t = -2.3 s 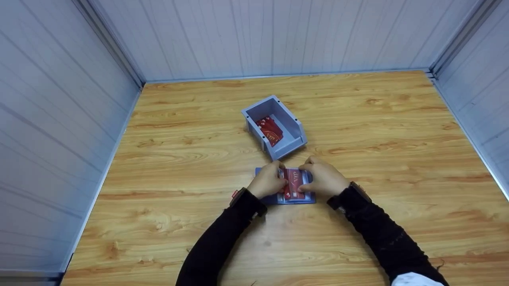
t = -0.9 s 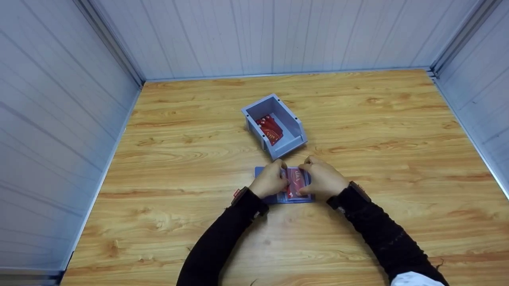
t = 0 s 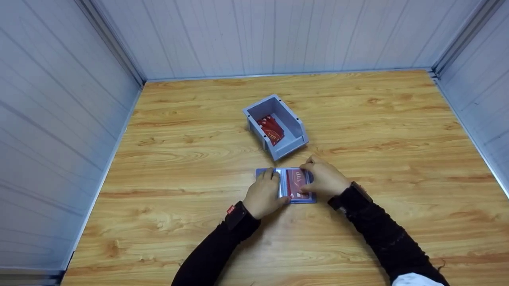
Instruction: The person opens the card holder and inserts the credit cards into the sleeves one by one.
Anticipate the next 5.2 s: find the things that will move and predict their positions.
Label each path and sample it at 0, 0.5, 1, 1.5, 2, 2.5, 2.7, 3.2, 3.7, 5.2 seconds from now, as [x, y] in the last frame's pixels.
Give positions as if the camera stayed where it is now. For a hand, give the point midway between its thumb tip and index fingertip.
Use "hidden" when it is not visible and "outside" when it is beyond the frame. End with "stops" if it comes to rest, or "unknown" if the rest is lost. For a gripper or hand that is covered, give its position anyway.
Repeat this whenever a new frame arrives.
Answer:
red VIP card: [272, 130] [272, 130] [272, 130] [272, 130] [272, 130] [268, 127] [268, 127] [269, 126] [269, 127] [291, 159]
right hand: [298, 178] [296, 174] [290, 144] [272, 126] [269, 131] [272, 132] [272, 132] [272, 130] [275, 130] [298, 157]

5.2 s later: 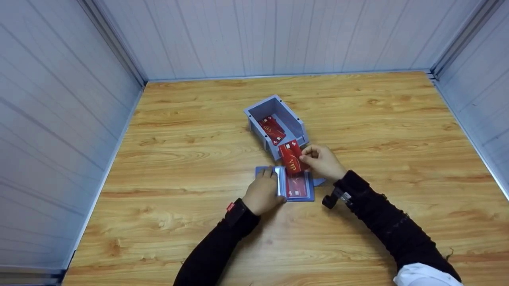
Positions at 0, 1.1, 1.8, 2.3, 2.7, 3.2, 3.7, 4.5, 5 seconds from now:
red VIP card: [296, 184] [296, 184] [296, 184] hidden hidden hidden [281, 180] [272, 182] [272, 182]
red VIP card: [292, 158] [303, 164] [305, 162] [307, 162] [308, 160] [309, 159] [307, 160] [305, 162] [297, 169]
left hand: [277, 184] [277, 184] [293, 181] [302, 182] [302, 184] [296, 176] [277, 170] [261, 176] [261, 176]
right hand: [299, 157] [308, 163] [311, 162] [312, 162] [313, 161] [314, 160] [313, 160] [310, 162] [303, 170]

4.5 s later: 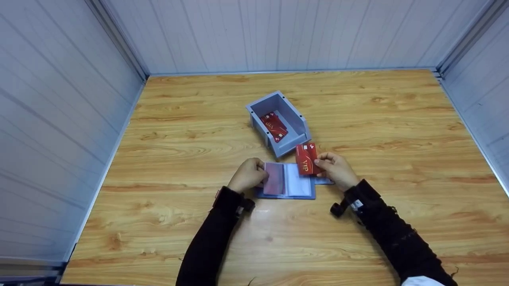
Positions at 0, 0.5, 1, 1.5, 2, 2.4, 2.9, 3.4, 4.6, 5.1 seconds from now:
red VIP card: [307, 160] [299, 167] [292, 176] [288, 178] [280, 178] [278, 179] [275, 179] [274, 179] [278, 180] [278, 180]
left hand: [262, 173] [262, 173] [262, 173] [262, 173] [263, 173] [263, 172] [264, 172] [265, 173] [265, 173] [273, 180]
right hand: [312, 160] [304, 167] [298, 174] [293, 175] [289, 175] [285, 175] [284, 175] [286, 176] [295, 175] [297, 169]

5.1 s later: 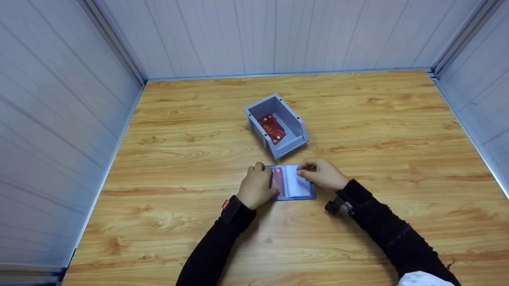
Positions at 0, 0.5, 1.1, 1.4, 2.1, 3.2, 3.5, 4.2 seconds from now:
red VIP card: [272, 130] [272, 130] [272, 130] [272, 130] [269, 128] [271, 127] [271, 128] [284, 132]
right hand: [295, 171] [298, 137] [278, 123] [273, 126] [274, 131] [279, 129] [278, 126] [291, 135]

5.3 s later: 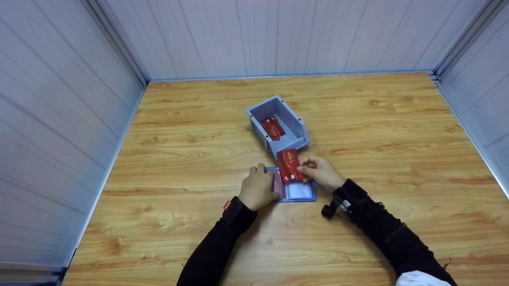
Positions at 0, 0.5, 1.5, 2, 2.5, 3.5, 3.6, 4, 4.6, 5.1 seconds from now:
red VIP card: [290, 166] [290, 167] [290, 167] [288, 166] [277, 174] [280, 182] [280, 182] [280, 179] [281, 181] [284, 183]
left hand: [273, 187] [274, 186] [279, 161] [277, 162] [268, 168] [272, 173] [272, 173] [270, 170] [270, 174] [274, 175]
right hand: [295, 167] [295, 169] [295, 169] [295, 169] [302, 175] [306, 176] stops

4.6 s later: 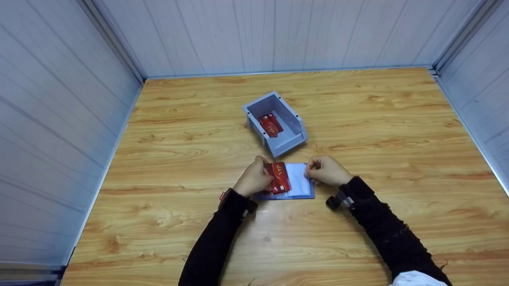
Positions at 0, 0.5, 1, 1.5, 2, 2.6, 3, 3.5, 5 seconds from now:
red VIP card: [278, 178] [282, 180] [287, 180] [292, 180] stops
left hand: [268, 171] [271, 172] [278, 170] [281, 170] [283, 170] [284, 169] [280, 170] [277, 180] [277, 180]
right hand: [304, 173] [304, 173] [303, 173] [303, 173] [304, 173] [303, 173] [303, 173] [302, 173] [276, 122]

